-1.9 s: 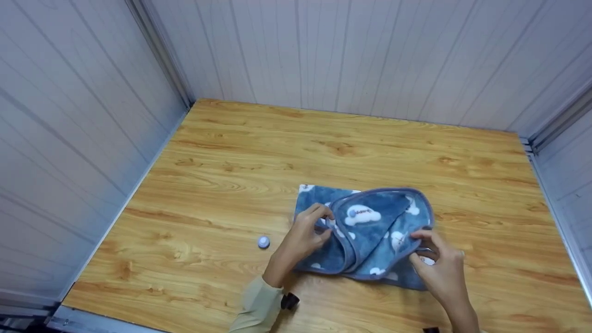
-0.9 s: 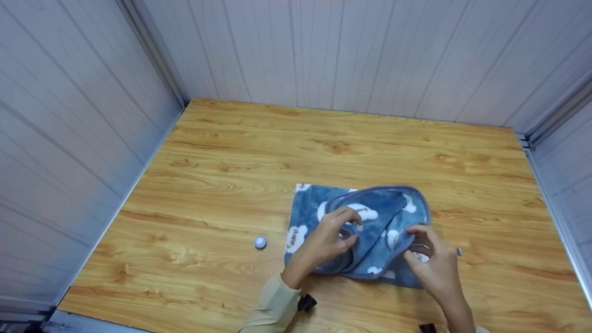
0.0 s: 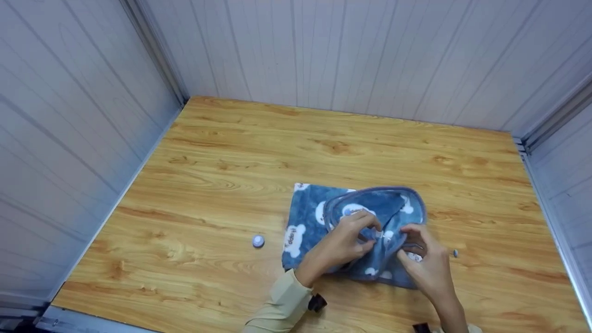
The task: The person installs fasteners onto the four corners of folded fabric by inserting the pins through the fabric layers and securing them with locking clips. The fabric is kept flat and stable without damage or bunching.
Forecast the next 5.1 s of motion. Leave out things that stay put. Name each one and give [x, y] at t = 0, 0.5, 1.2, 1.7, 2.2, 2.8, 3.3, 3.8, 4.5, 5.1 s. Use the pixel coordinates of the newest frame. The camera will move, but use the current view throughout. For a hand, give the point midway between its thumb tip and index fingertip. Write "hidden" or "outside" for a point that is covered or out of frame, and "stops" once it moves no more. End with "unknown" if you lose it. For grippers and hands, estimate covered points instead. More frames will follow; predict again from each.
round light blue locking cap: [378, 235] [382, 239] hidden hidden hidden [340, 216] stops
left hand: [375, 235] [379, 239] [391, 250] [380, 231] [348, 212] [326, 214] [326, 214] [340, 211] [393, 261] [406, 287]
right hand: [397, 238] [395, 237] [394, 237] [394, 227] [384, 208] [363, 213] [371, 216] [411, 213] [446, 237] [445, 247]

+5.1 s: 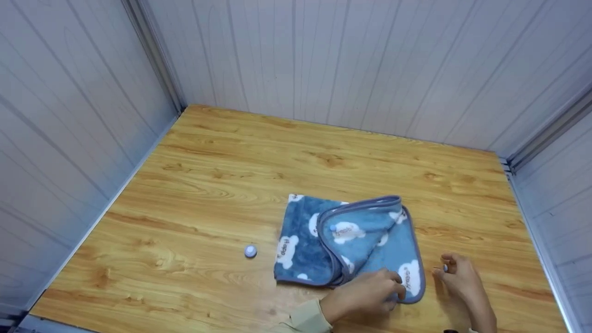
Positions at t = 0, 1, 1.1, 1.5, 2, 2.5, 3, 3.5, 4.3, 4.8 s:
blue fleece blanket with white bear print: [350, 246] [349, 242] [349, 242] [349, 240] [348, 239] [347, 239] [345, 238] [344, 237] stops
small fastener pin with blue head: [446, 268] [440, 276] [438, 275] [435, 275] [436, 274] [438, 273] [435, 269] [427, 262] [399, 249] [398, 247]
left hand: [398, 301] [398, 304] [399, 302] [403, 288] [402, 278] [396, 267] [391, 257] [387, 250] [380, 242] [377, 238]
right hand: [436, 262] [434, 275] [434, 275] [432, 277] [433, 274] [433, 271] [431, 265] [422, 258] [395, 246] [393, 245]

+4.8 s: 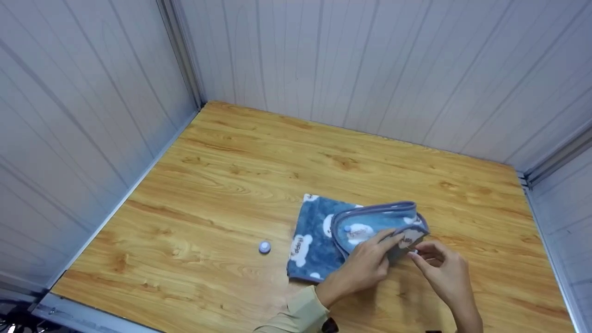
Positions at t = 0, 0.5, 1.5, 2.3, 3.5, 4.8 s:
small fastener pin with blue head: [415, 252] [408, 248] hidden [406, 249] [404, 246] hidden
left hand: [393, 242] [395, 246] [394, 250] [394, 248] [389, 245] [373, 258]

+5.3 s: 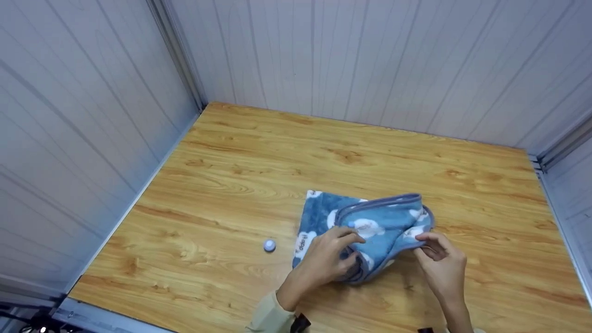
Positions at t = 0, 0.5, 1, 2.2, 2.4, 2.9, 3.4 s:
round light blue locking cap: [269, 245] [269, 245] [269, 245] [272, 245] [272, 246] [277, 241] [286, 233]
left hand: [359, 247] [339, 240] [319, 237] [270, 244] [264, 247] [277, 238] [290, 230]

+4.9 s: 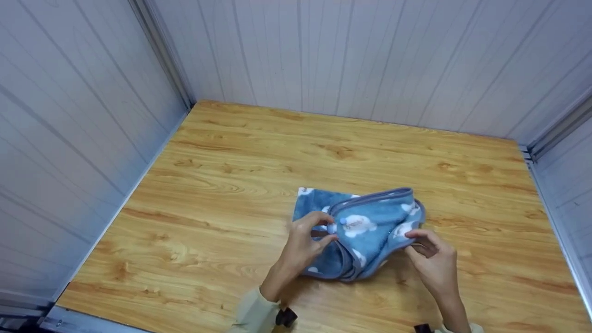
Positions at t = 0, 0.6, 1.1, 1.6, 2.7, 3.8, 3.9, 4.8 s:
round light blue locking cap: [332, 228] [351, 230] [365, 231] [377, 233] [386, 239] hidden hidden hidden
left hand: [333, 228] [353, 229] [369, 231] [378, 234] [387, 237] [336, 221] [333, 222] [342, 220]
right hand: [402, 239] [401, 239] [400, 239] [396, 238] [393, 240] [363, 211] [358, 207] [355, 209]

